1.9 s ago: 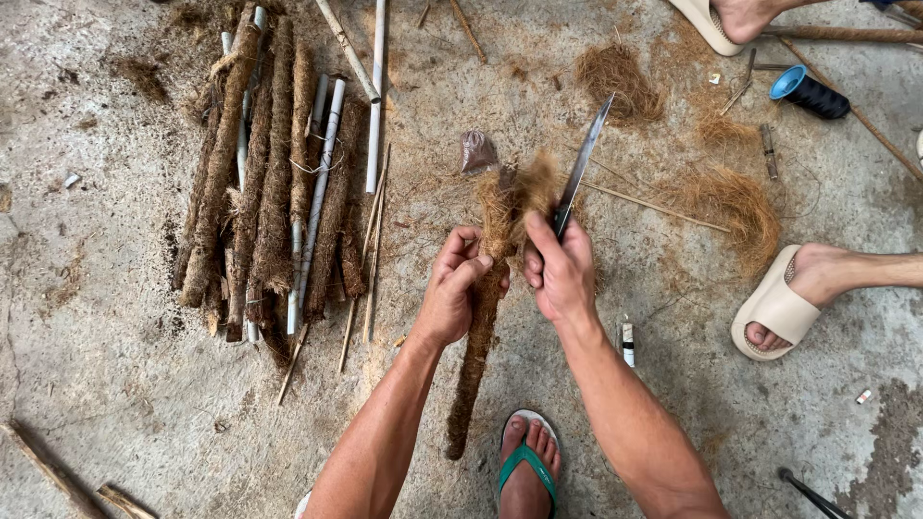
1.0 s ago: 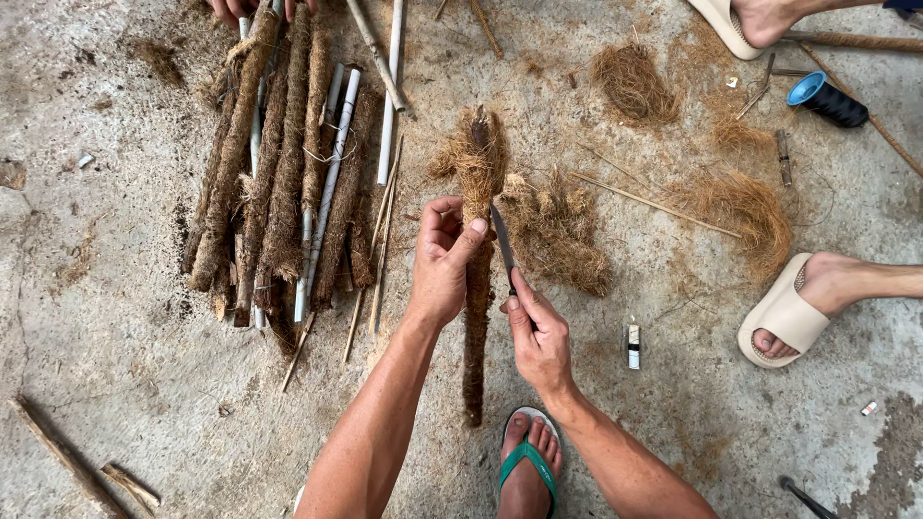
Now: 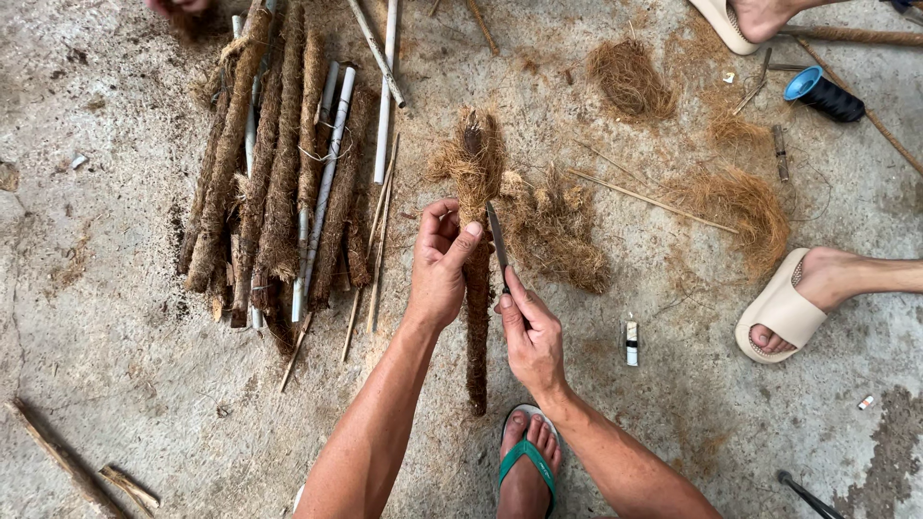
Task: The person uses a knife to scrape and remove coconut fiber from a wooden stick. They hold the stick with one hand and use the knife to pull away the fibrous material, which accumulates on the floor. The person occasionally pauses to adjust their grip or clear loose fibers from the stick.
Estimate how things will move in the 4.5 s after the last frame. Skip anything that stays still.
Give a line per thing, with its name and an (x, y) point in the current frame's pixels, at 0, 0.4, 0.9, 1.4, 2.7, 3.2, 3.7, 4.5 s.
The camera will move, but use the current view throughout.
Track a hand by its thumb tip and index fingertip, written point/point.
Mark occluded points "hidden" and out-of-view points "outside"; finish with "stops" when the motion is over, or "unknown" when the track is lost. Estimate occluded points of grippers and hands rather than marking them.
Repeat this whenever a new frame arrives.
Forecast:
wooden stick wrapped in coconut fiber: (476, 271) (479, 274) (479, 295) (476, 304) (483, 263) (439, 313) (465, 289) (472, 282)
knife with black handle: (502, 255) (508, 248) (560, 220) (542, 211) (511, 216) (478, 224) (596, 187) (571, 174)
left hand: (476, 228)/(459, 202) (482, 231)/(464, 209) (482, 242)/(471, 222) (492, 248)/(479, 228) (499, 264)/(479, 246) (500, 269)/(493, 253) (485, 233)/(482, 216) (484, 239)/(480, 220)
right hand: (504, 302)/(509, 270) (509, 295)/(518, 262) (517, 253)/(535, 215) (517, 238)/(516, 234) (501, 254)/(504, 252) (507, 237)/(504, 232) (529, 219)/(534, 202) (511, 225)/(519, 247)

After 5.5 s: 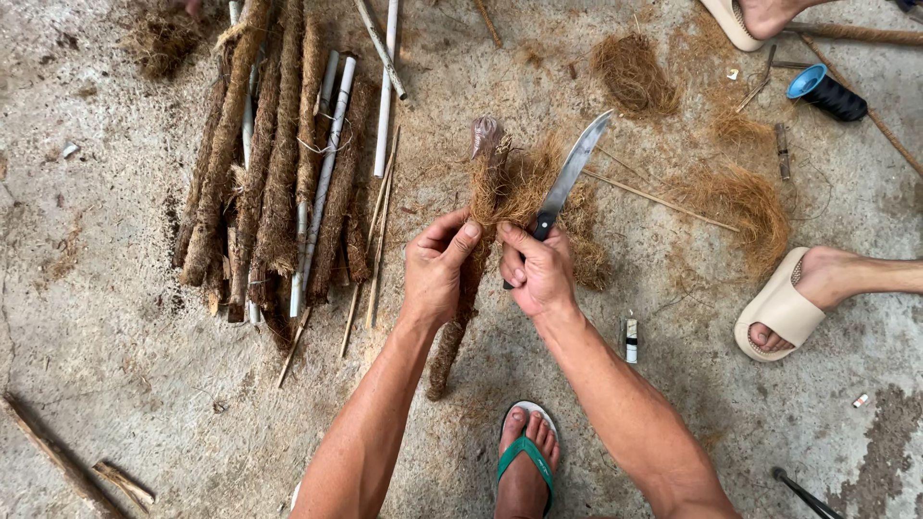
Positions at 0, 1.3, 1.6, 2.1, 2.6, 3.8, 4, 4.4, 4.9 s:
wooden stick wrapped in coconut fiber: (469, 274) (459, 267) (461, 268) (470, 273) (466, 265) (465, 253) (461, 254) (445, 258) (455, 264)
knife with black handle: (567, 180) (495, 248) (491, 246) (494, 246) (495, 258) (487, 267) (486, 264) (469, 270) (465, 275)
left hand: (474, 230)/(472, 210) (458, 213)/(448, 196) (465, 217)/(451, 196) (475, 216)/(460, 211) (494, 219)/(470, 197) (465, 209)/(451, 213) (463, 207)/(447, 206) (432, 200)/(415, 216) (399, 201)/(424, 246)
right hand: (508, 226)/(509, 237) (502, 292)/(501, 264) (493, 297)/(496, 265) (491, 295)/(499, 265) (482, 299)/(495, 265) (476, 302)/(492, 275) (477, 300)/(493, 272) (469, 309)/(479, 290) (465, 311)/(475, 295)

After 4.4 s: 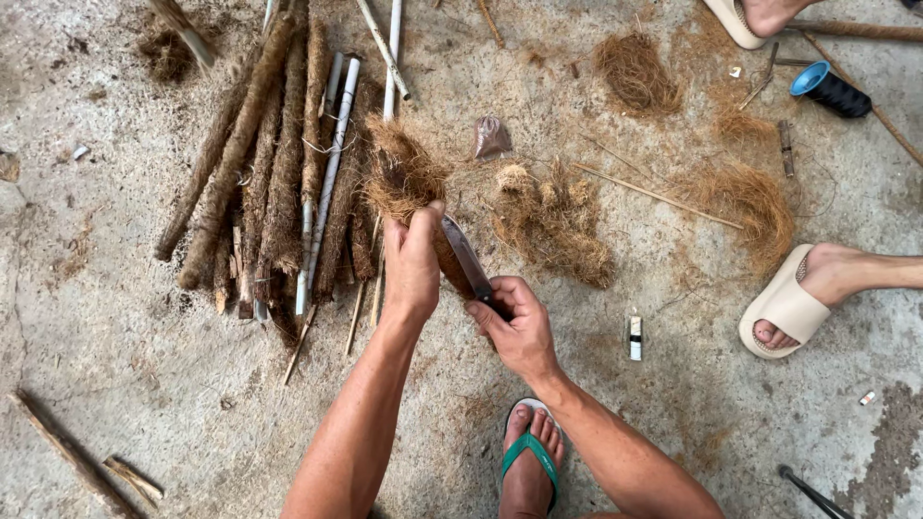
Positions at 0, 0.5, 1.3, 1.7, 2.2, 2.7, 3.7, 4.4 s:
wooden stick wrapped in coconut fiber: (447, 257) (457, 261) (469, 283) (462, 282) (468, 276) (443, 258) (438, 250) (448, 249)
knife with black handle: (470, 268) (466, 273) (450, 286) (450, 292) (448, 282) (463, 274) (467, 272) (474, 272)
left hand: (434, 199)/(417, 215) (401, 199)/(425, 244) (375, 215)/(410, 240) (377, 213)/(401, 244) (378, 210)/(405, 236) (379, 199)/(403, 199) (400, 193)/(421, 216) (421, 191)/(412, 221)
right hand: (471, 308)/(481, 288) (466, 309)/(476, 293) (450, 320)/(459, 313) (445, 322)/(454, 314) (445, 321)/(452, 315) (466, 313)/(470, 301) (475, 310)/(479, 293) (476, 308)/(490, 294)

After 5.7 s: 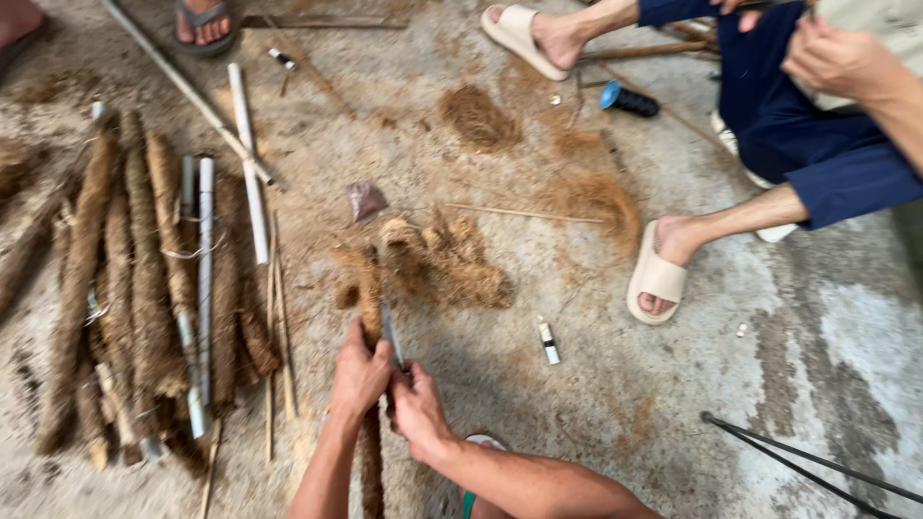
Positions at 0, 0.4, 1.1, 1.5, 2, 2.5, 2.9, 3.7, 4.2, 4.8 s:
wooden stick wrapped in coconut fiber: (371, 389) (379, 414) (385, 414) (358, 413) (360, 398) (359, 394) (362, 392) (377, 392) (382, 391) (384, 407)
knife with black handle: (394, 343) (392, 347) (420, 344) (397, 328) (382, 339) (377, 342) (378, 339) (395, 326) (407, 316) (431, 285)
left hand: (382, 341)/(370, 321) (379, 342)/(357, 330) (372, 339)/(372, 332) (345, 332)/(361, 339) (345, 325)/(365, 338) (345, 330)/(353, 319) (349, 331)/(341, 316) (367, 327)/(364, 315) (387, 321)/(371, 309) (376, 337)/(391, 340)
right hand: (394, 368)/(388, 373) (394, 377)/(389, 372) (406, 370)/(401, 365) (395, 364)/(390, 368) (392, 374)/(382, 354) (385, 380)/(392, 348) (385, 378)/(393, 345) (392, 364)/(406, 334) (409, 349)/(411, 329) (409, 320)/(408, 309)

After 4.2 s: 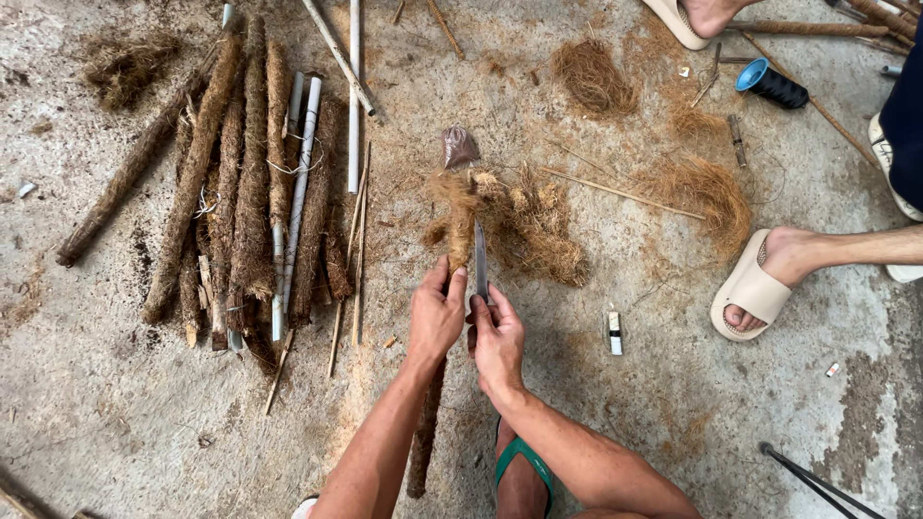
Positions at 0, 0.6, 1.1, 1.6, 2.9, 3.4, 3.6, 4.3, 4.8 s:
wooden stick wrapped in coconut fiber: (443, 339) (443, 354) (445, 340) (450, 348) (453, 334) (456, 313) (446, 300) (444, 286) (448, 287)
knife with black handle: (480, 271) (512, 245) (516, 220) (527, 230) (527, 224) (549, 228) (523, 257) (477, 280) (477, 274)
left hand: (460, 272)/(445, 256) (448, 285)/(460, 292) (468, 283)/(456, 270) (458, 270)/(473, 283) (461, 269)/(474, 277) (471, 262)/(460, 238) (462, 252)/(447, 228) (447, 248)/(432, 221) (454, 250)/(430, 222)
right hand: (477, 304)/(481, 285) (485, 276)/(483, 264) (478, 254)/(490, 268) (496, 246)/(498, 259) (497, 240)/(496, 253) (515, 251)/(508, 246) (519, 289)/(518, 248) (480, 317)/(489, 280) (480, 313)/(483, 278)

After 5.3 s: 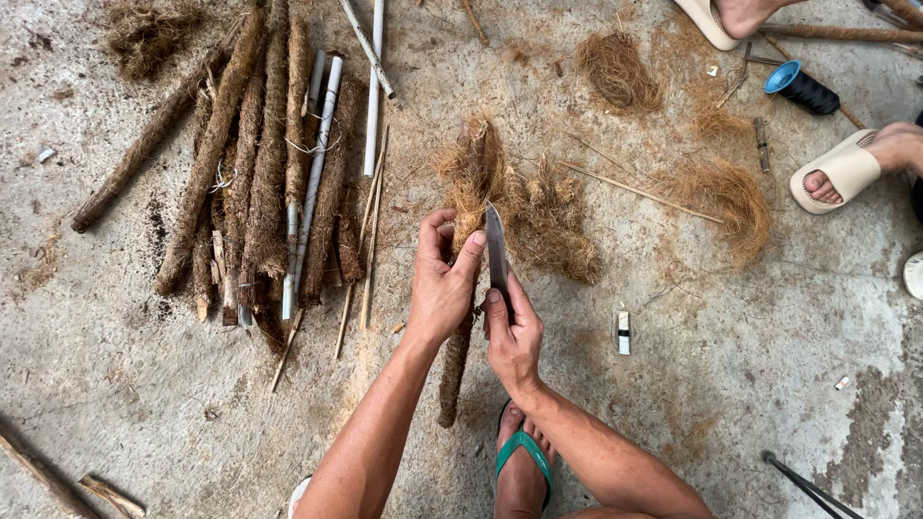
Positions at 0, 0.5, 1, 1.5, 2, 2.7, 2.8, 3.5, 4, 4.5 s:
wooden stick wrapped in coconut fiber: (464, 277) (465, 319) (451, 319) (457, 318) (465, 314) (457, 289) (460, 293) (470, 292) (468, 284) (461, 243)
knife with black handle: (498, 259) (562, 229) (532, 214) (535, 210) (549, 200) (533, 205) (542, 200) (550, 211) (558, 218) (501, 262)
left hand: (481, 239)/(456, 212) (471, 251)/(453, 235) (466, 261)/(458, 247) (466, 249)/(474, 247) (469, 238)/(482, 245) (470, 242)/(473, 237) (470, 233)/(480, 230) (479, 255)/(485, 253) (478, 250)/(467, 220) (468, 234)/(450, 192)
right hand: (492, 295)/(500, 261) (537, 263)/(525, 259) (497, 248)/(506, 234) (498, 235)/(499, 246) (511, 219)/(513, 228) (495, 239)/(494, 245) (499, 233)/(500, 237) (507, 235)/(509, 241) (532, 247)/(522, 228) (501, 296)/(497, 264)

